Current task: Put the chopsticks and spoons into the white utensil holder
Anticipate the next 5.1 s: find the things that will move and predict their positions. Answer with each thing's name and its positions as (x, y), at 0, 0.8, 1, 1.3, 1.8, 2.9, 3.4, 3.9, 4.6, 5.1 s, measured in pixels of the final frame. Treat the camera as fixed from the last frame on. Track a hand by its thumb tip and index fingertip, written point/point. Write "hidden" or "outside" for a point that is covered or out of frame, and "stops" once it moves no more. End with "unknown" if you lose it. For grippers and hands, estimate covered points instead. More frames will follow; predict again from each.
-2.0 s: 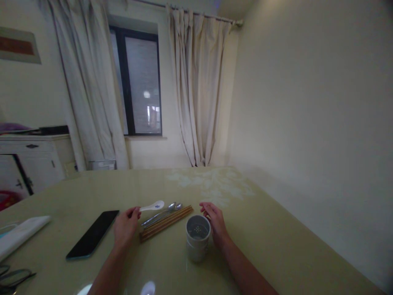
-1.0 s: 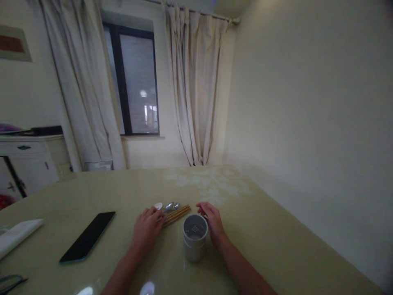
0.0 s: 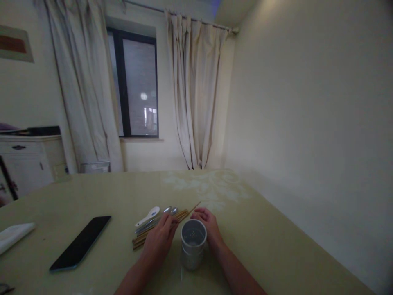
wooden chopstick: (184, 218) (212, 203) (199, 212) stops
wooden chopstick: hidden hidden (176, 225) (177, 219) (207, 203) (197, 214) stops
wooden chopstick: hidden hidden hidden hidden (171, 221) (186, 220) (230, 199) (199, 215) stops
wooden chopstick: hidden hidden hidden hidden hidden hidden (169, 222) (173, 229) (185, 220) (230, 201)
left hand: (175, 223)/(178, 224) (166, 226)/(167, 229) (168, 228)/(169, 232) (173, 224)/(174, 229) (169, 220)/(173, 220) (179, 226)/(183, 226) (161, 227)/(163, 230) (169, 229)/(170, 232) (181, 226)/(183, 228) (160, 224)/(162, 225)
right hand: (192, 212)/(194, 212) (223, 195)/(223, 195) (205, 202)/(203, 203) (200, 206)/(197, 210) (219, 196)/(216, 200) (189, 216)/(190, 219) (238, 192)/(237, 192) (208, 201)/(204, 207) (193, 211)/(192, 214) (240, 192)/(239, 191)

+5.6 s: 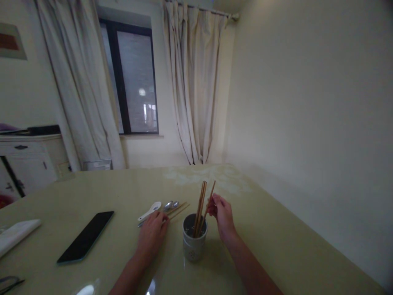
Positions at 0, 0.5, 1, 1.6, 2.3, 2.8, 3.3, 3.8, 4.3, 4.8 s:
metal spoon with oval bowl: (166, 207) (166, 207) (166, 207) (166, 207) (166, 207) (169, 210) (184, 214) (234, 203) (203, 218) (203, 218)
wooden chopstick: (172, 217) (195, 204) (228, 198) (202, 210) (202, 210) (202, 210) hidden hidden hidden hidden
wooden chopstick: (168, 215) (168, 215) (170, 218) (186, 213) (228, 199) (206, 212) stops
left hand: (166, 219)/(168, 222) (172, 216)/(177, 214) (165, 221)/(167, 222) (179, 220)/(185, 216) (154, 219)/(160, 214) (164, 214)/(166, 216) (182, 220)/(186, 218) (188, 234)/(189, 209) (189, 267)/(195, 222) (160, 221)/(161, 222)
right hand: (212, 194)/(208, 203) (206, 196)/(205, 202) (239, 186)/(236, 182) (198, 203)/(198, 207) (240, 186)/(236, 183) (214, 193)/(211, 195) (193, 208)/(191, 207) (241, 185)/(239, 186) (220, 194)/(215, 195) (200, 201)/(199, 210)

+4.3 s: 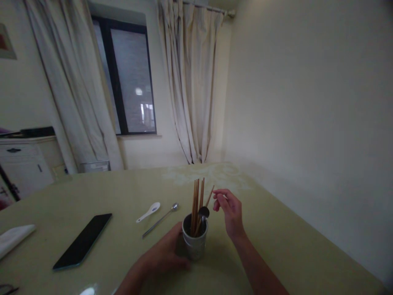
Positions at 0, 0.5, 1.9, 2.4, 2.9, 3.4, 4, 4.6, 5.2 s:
white utensil holder: (195, 238) (195, 237) (195, 237) (195, 237) (195, 237) (196, 235) (189, 227) (191, 225) (192, 225)
white ceramic spoon: (150, 211) (150, 211) (151, 210) (166, 207) (190, 201) (221, 194) (190, 214) stops
long thin metal spoon: (161, 220) (167, 217) (219, 201) (205, 216) (205, 216) (205, 216) (205, 216) (198, 197) (196, 187)
left hand: (189, 267)/(195, 222) (159, 222)/(161, 222) (146, 217)/(148, 212) (163, 210)/(166, 209) (181, 218)/(186, 211) (202, 249)/(199, 219) (196, 237)/(189, 212) stops
right hand: (219, 194)/(214, 194) (200, 201)/(198, 210) (233, 188)/(234, 189) (216, 194)/(214, 199) (201, 201)/(202, 202) (236, 188)/(238, 188) (210, 202)/(209, 201) (205, 204)/(203, 206) (209, 204)/(204, 206)

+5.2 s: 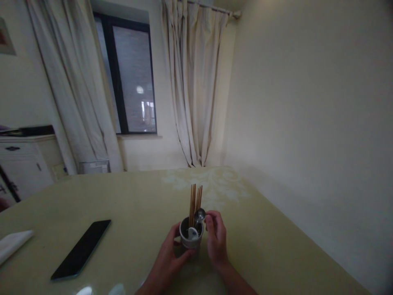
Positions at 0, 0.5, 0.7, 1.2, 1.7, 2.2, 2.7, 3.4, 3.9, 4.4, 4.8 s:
white utensil holder: (191, 236) (192, 232) (192, 233) (192, 233) (186, 229) (187, 232) (186, 235) (204, 214) (233, 202) stops
left hand: (193, 249)/(187, 224) (191, 246)/(188, 224) (191, 246)/(188, 225) (189, 244)/(186, 225) (188, 241)/(181, 224) (191, 246)/(185, 225) (170, 220)/(180, 216) (179, 208)/(182, 207) (191, 234)/(192, 235) (193, 257)/(201, 242) (196, 253)/(207, 243)
right hand: (208, 215)/(203, 216) (205, 214)/(199, 221) (204, 214)/(200, 223) (203, 215)/(199, 222) (199, 222)/(190, 216) (187, 238)/(193, 212) (188, 240)/(191, 213) (200, 214)/(207, 200) (232, 196)/(251, 197) (176, 244)/(173, 241) (180, 236)/(180, 240)

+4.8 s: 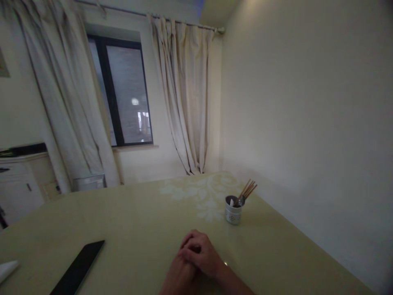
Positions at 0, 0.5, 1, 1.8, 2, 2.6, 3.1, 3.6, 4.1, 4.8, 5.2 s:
white utensil holder: (233, 211) (234, 209) (200, 225) (183, 257) (183, 256) (183, 256) (185, 256) (184, 257) (184, 256) (192, 260) (195, 265)
long thin metal spoon: (191, 230) (191, 230) (191, 230) (191, 230) (191, 230) (191, 230) (191, 230) (191, 230) (191, 230) (198, 234) (201, 241)
bundle of wooden chopsticks: (245, 193) (245, 193) (245, 193) (174, 212) (151, 200) (152, 233) (147, 236) (154, 242) (153, 242) (148, 249) (148, 249)
left hand: (198, 269)/(209, 256) (194, 251)/(196, 254) (177, 223)/(177, 218) (169, 188)/(174, 197) (139, 180)/(144, 184) (160, 229)/(155, 247) (149, 246)/(142, 252) (159, 251)/(156, 234) (158, 249)/(150, 233) (194, 270)/(190, 240) (198, 281)/(195, 246)
right hand: (179, 252)/(179, 256) (225, 206)/(242, 206) (197, 231)/(200, 215) (185, 272)/(181, 236) (184, 278)/(181, 235) (185, 277)/(181, 236) (186, 279)/(182, 234) (186, 278)/(183, 233) (187, 278)/(183, 233) (202, 228)/(195, 230) (196, 233)/(197, 234)

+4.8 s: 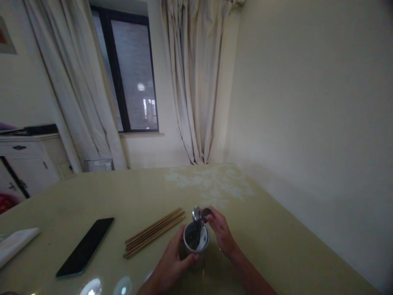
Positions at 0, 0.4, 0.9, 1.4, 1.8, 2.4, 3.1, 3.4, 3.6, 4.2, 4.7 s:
white utensil holder: (196, 243) (200, 249) (200, 249) (200, 250) stops
metal spoon with oval bowl: (197, 220) (197, 220) (197, 220) (197, 220) (197, 220) (197, 220) (194, 226) (195, 226) (201, 222) (198, 210) (198, 219)
long thin metal spoon: (203, 221) (207, 227) (209, 226) (208, 227) (218, 213) (189, 221) (156, 215) (156, 217) (156, 218) (160, 219) (160, 219)
left hand: (199, 253)/(194, 225) (202, 263)/(199, 231) (202, 264)/(201, 232) (202, 264)/(200, 230) (199, 265)/(197, 230) (177, 227)/(182, 221) (148, 219)/(151, 219) (148, 221)/(151, 222) (148, 222)/(151, 222) (149, 220)/(153, 220) (159, 218)/(163, 213)
right hand: (208, 215)/(200, 217) (202, 219)/(203, 221) (203, 219)/(202, 213) (204, 215)/(200, 215) (233, 198)/(230, 197) (201, 211)/(198, 212) (212, 215)/(197, 220) (212, 217)/(196, 221) (221, 212)/(204, 212) (224, 201)/(213, 198) (221, 206)/(211, 202)

